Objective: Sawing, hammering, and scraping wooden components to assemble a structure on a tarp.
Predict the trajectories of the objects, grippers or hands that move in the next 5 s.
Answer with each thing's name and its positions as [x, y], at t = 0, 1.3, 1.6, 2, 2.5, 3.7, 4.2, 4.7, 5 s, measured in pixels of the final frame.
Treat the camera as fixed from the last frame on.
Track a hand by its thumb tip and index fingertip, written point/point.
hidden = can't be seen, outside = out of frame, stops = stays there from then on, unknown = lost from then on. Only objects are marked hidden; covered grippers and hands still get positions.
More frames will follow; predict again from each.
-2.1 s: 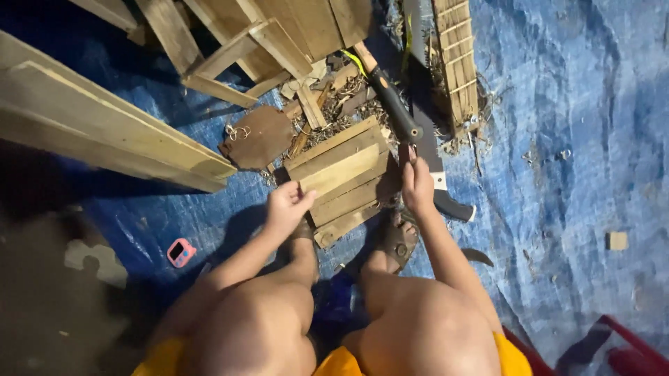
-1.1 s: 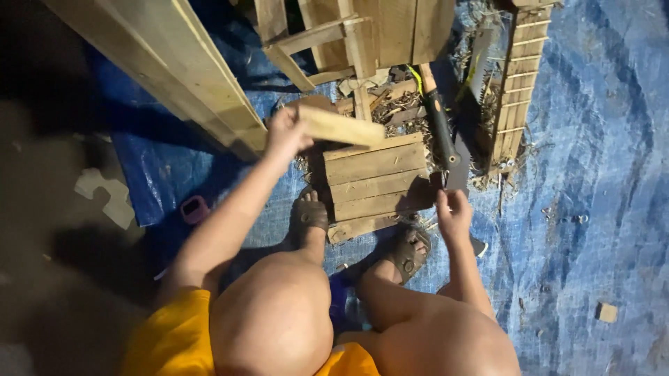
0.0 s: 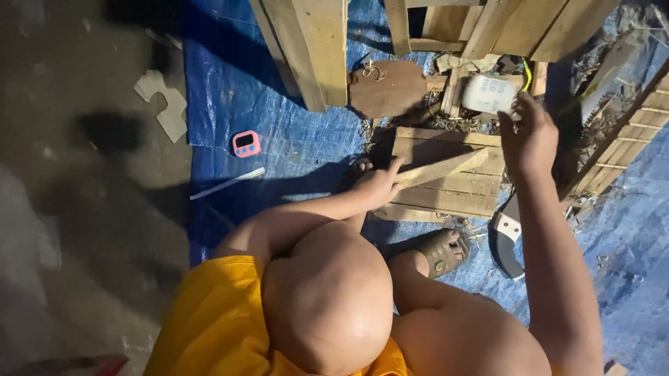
short light wooden plank: [439, 169] [434, 163] [435, 162] [443, 169] [444, 173] [439, 165] [436, 150] [438, 167] [441, 171]
hand saw with black and white handle: [559, 151] [559, 151] [559, 151] [559, 151] [559, 151] [559, 151] [559, 151] [535, 167] [533, 173]
pink digital timer: [246, 144] [246, 144] [250, 145] [269, 139] [300, 118] [314, 109] [300, 115] stops
left hand: [397, 185]/[399, 158] [252, 170]/[234, 132] [247, 159]/[246, 130] [273, 152]/[261, 126] [307, 132]/[295, 107] [346, 159]/[341, 125] [423, 187]/[446, 165] [414, 182]/[448, 168] [409, 183]/[430, 170]
right hand: [505, 118]/[520, 97] [444, 188]/[459, 155] [448, 189]/[461, 156] [460, 191]/[466, 160] [460, 191]/[466, 164] [453, 188]/[461, 163] [508, 225]/[537, 224] [489, 236]/[521, 240] [488, 238]/[515, 241]

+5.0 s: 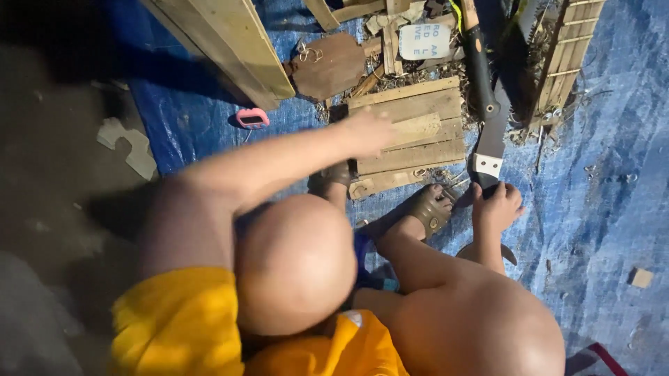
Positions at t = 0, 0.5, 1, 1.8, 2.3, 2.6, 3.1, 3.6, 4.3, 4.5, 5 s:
short light wooden plank: [402, 132] [397, 132] [396, 130] [437, 122] stops
hand saw with black and white handle: [498, 108] [495, 112] [491, 116] [493, 138] [477, 128] [478, 127] [471, 113] [466, 113] [465, 116] [464, 116] [475, 124]
left hand: [376, 152]/[392, 134] [404, 145]/[409, 112] [408, 145]/[410, 114] [446, 118]/[442, 103] [453, 133]/[456, 103] [460, 132]/[459, 102] stops
right hand: [474, 186]/[501, 181] [470, 189]/[499, 186] [476, 197]/[504, 193] [493, 226]/[495, 225] [481, 207]/[471, 212] [478, 203]/[467, 211] [472, 188]/[464, 195] [465, 186]/[461, 190] [465, 188]/[458, 191] [462, 189]/[460, 191] [471, 194]/[465, 196]

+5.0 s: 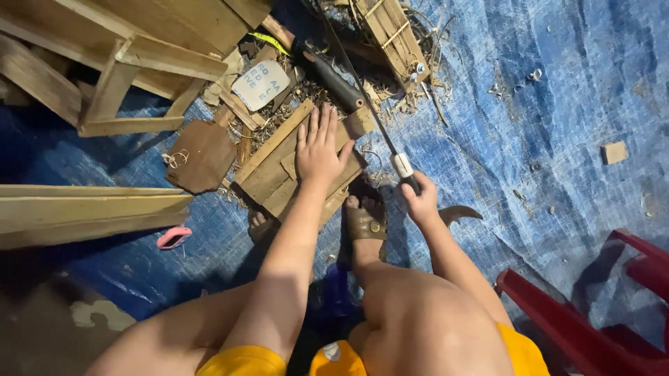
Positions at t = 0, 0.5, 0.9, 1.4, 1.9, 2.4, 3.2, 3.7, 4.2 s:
hand saw with black and white handle: [371, 109] [377, 145] [376, 143] [369, 135] [367, 129] [372, 134] [388, 160] [390, 166] [388, 159]
right hand: [399, 183]/[400, 183] [415, 219]/[417, 216] [411, 213]/[416, 211] [401, 208]/[405, 203] [403, 203]/[408, 199] [408, 208]/[412, 200] [427, 235]/[429, 225] [429, 241]/[431, 231] [428, 233]/[431, 226]

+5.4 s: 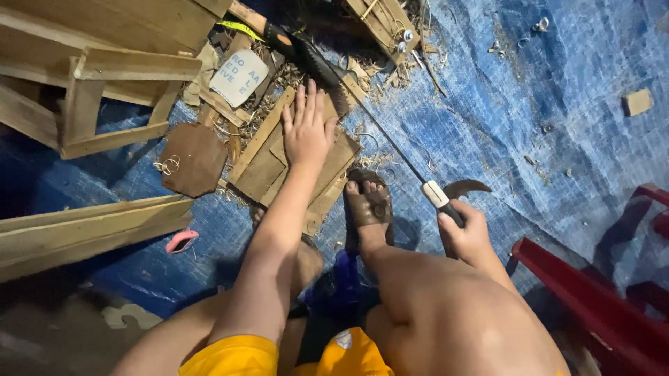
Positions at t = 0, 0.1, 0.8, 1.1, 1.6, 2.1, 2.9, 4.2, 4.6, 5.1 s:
hand saw with black and white handle: [385, 133] [383, 134] [386, 142] [372, 122] [361, 115] [365, 113] [370, 109] [351, 99] [354, 102] [348, 92]
left hand: [336, 115]/[321, 91] [335, 115]/[321, 90] [338, 115]/[320, 86] [341, 118]/[325, 92] [342, 116]/[320, 89] [346, 118]/[324, 89] [321, 102]/[314, 96] [338, 118]/[333, 105] stops
right hand: [437, 217]/[441, 222] [434, 219]/[439, 223] [428, 219]/[430, 208] [415, 196]/[420, 188] [398, 187]/[401, 184] [404, 183]/[406, 176] [408, 185]/[407, 182] [389, 172]/[394, 167] [393, 176]/[398, 170] [389, 167]/[394, 162]

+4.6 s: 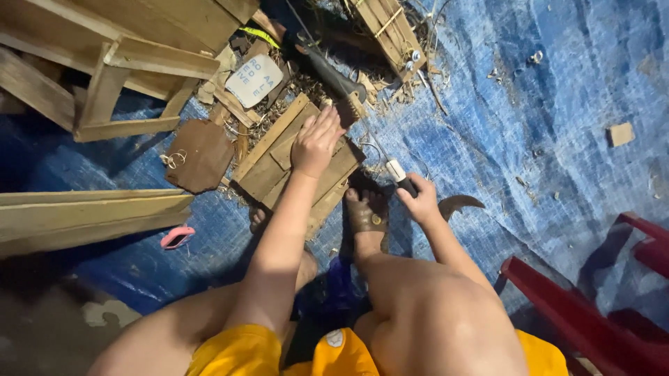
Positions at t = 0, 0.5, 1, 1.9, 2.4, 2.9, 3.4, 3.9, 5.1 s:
hand saw with black and white handle: [361, 115] [355, 105] [356, 110] [356, 102] [371, 131] [390, 152] [387, 159] [379, 148] [364, 126]
right hand: [393, 189]/[398, 184] [390, 180]/[394, 176] [387, 187]/[394, 179] [388, 179]/[390, 176] [408, 203]/[411, 195] [424, 230]/[426, 222] [423, 236]/[426, 227] [415, 222]/[420, 212] [403, 197]/[407, 196]

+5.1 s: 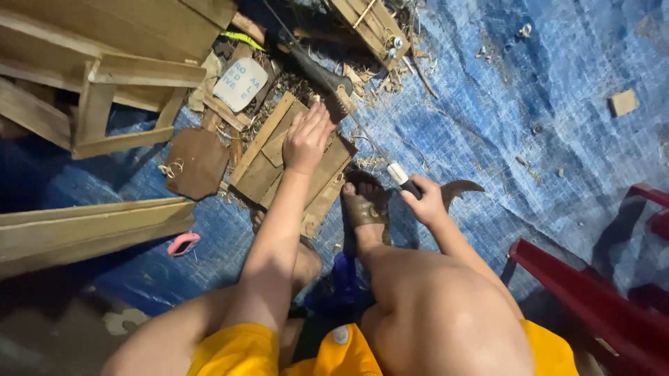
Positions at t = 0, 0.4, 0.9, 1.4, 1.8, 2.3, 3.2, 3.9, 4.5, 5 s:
hand saw with black and white handle: [355, 119] [346, 107] [352, 110] [364, 127] [363, 129] [361, 128] [357, 131] [356, 129] [361, 127] [353, 119]
left hand: [335, 122]/[331, 110] [333, 122]/[331, 108] [333, 124]/[328, 116] [332, 124]/[328, 114] [334, 123]/[329, 108] [325, 130]/[310, 104] [318, 137]/[310, 111] [320, 133]/[318, 117] stops
right hand: [400, 188]/[405, 186] [390, 177]/[393, 171] [389, 183]/[394, 174] [402, 202]/[407, 192] [401, 203]/[406, 195] [403, 198]/[407, 191] [402, 199]/[405, 192] [399, 198]/[403, 191] [405, 196]/[408, 196] [396, 189]/[400, 185]

